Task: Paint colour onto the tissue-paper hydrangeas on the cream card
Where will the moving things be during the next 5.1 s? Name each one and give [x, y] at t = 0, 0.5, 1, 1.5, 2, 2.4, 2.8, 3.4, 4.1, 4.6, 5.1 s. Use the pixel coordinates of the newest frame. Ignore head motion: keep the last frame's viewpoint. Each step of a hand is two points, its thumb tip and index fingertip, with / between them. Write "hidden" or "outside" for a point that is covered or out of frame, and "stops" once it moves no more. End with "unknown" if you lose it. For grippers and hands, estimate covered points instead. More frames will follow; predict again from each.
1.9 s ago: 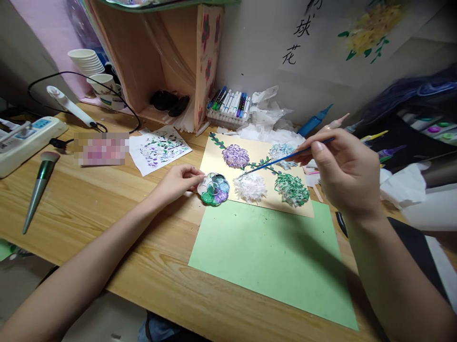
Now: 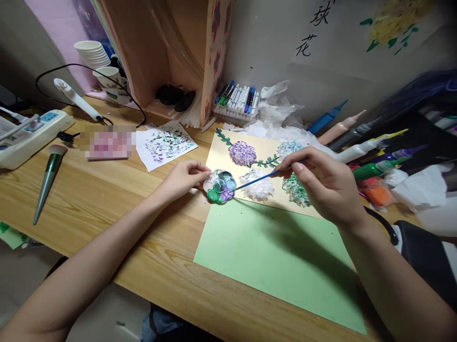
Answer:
thin blue paintbrush: [268, 176] [309, 161] [299, 168] [299, 164] [277, 183] [267, 185] [289, 172] [302, 164] [303, 165] [272, 183] hidden
right hand: [290, 166]/[277, 171] [340, 154]/[335, 153] [332, 163]/[328, 157] [331, 158]/[328, 155] [301, 184]/[293, 178] [286, 186]/[278, 180] [324, 167]/[319, 162] [335, 157]/[324, 155] [334, 158]/[325, 155] [293, 184]/[283, 180] unknown

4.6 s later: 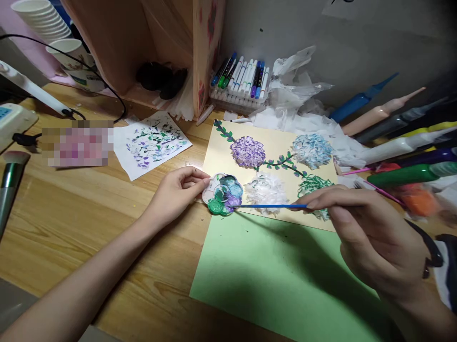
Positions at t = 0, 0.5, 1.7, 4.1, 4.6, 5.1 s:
thin blue paintbrush: [293, 206] hidden [351, 177] [321, 239] [312, 229] [268, 229]

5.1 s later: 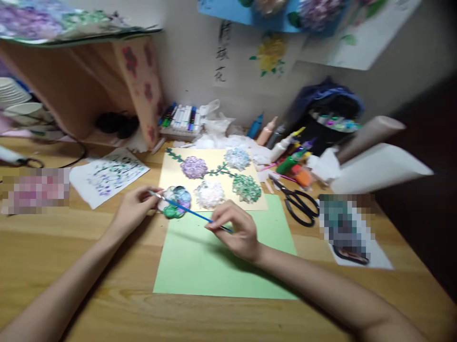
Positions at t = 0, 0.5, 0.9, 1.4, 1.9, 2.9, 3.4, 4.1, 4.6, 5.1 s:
thin blue paintbrush: [191, 212] [219, 205] [215, 202] [213, 223] [213, 222] [246, 207] [243, 206] [221, 222] [215, 221] [239, 208]
right hand: [209, 224]/[211, 227] [228, 202]/[235, 203] [228, 200]/[218, 204] [207, 222]/[198, 225] [210, 222]/[199, 225] [244, 206]/[239, 206] [242, 204]/[236, 205] [220, 222]/[210, 222] [214, 225]/[204, 224] [238, 206]/[229, 207]

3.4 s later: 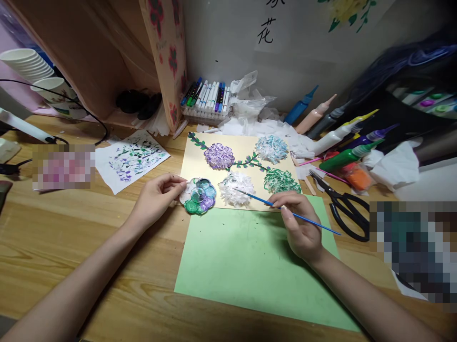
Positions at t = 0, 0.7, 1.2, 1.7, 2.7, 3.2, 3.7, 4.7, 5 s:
thin blue paintbrush: [286, 210] [257, 227] [249, 226] [282, 213] [275, 208] [260, 231] [246, 227] [239, 225] [254, 222]
right hand: [282, 207]/[276, 207] [254, 226]/[244, 226] [247, 228]/[235, 227] [281, 210]/[269, 210] [276, 209]/[263, 207] [259, 230]/[248, 227] [243, 228]/[231, 225] [236, 227]/[223, 225] [249, 222]/[236, 219]

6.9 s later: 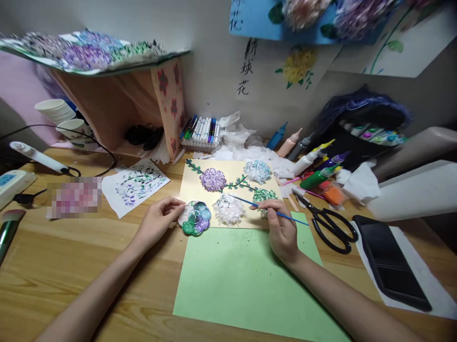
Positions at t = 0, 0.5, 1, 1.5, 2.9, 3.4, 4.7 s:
thin blue paintbrush: [266, 209] [267, 210] [244, 243] [241, 240] [265, 211] [268, 218] [242, 245]
right hand: [267, 210]/[257, 209] [267, 210]/[257, 208] [246, 242]/[234, 242] [239, 239]/[229, 239] [264, 212]/[256, 210] [266, 220]/[257, 219] [241, 245]/[229, 244]

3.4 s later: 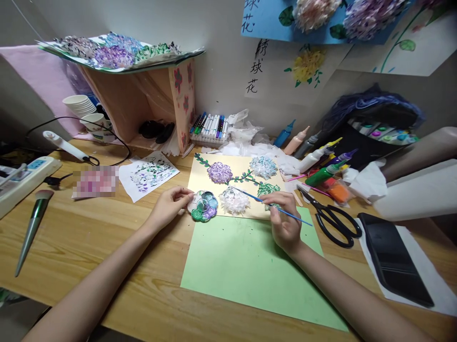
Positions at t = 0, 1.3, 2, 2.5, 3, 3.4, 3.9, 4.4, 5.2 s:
thin blue paintbrush: [271, 206] [247, 228] [272, 203] [274, 203] [267, 201] [264, 202] [261, 201] [260, 217] [246, 225]
right hand: [270, 208]/[261, 207] [245, 229]/[234, 227] [274, 204]/[266, 204] [271, 202]/[263, 201] [268, 203]/[260, 201] [264, 204]/[255, 202] [262, 204]/[252, 201] [264, 219]/[250, 215] [245, 227]/[233, 224]

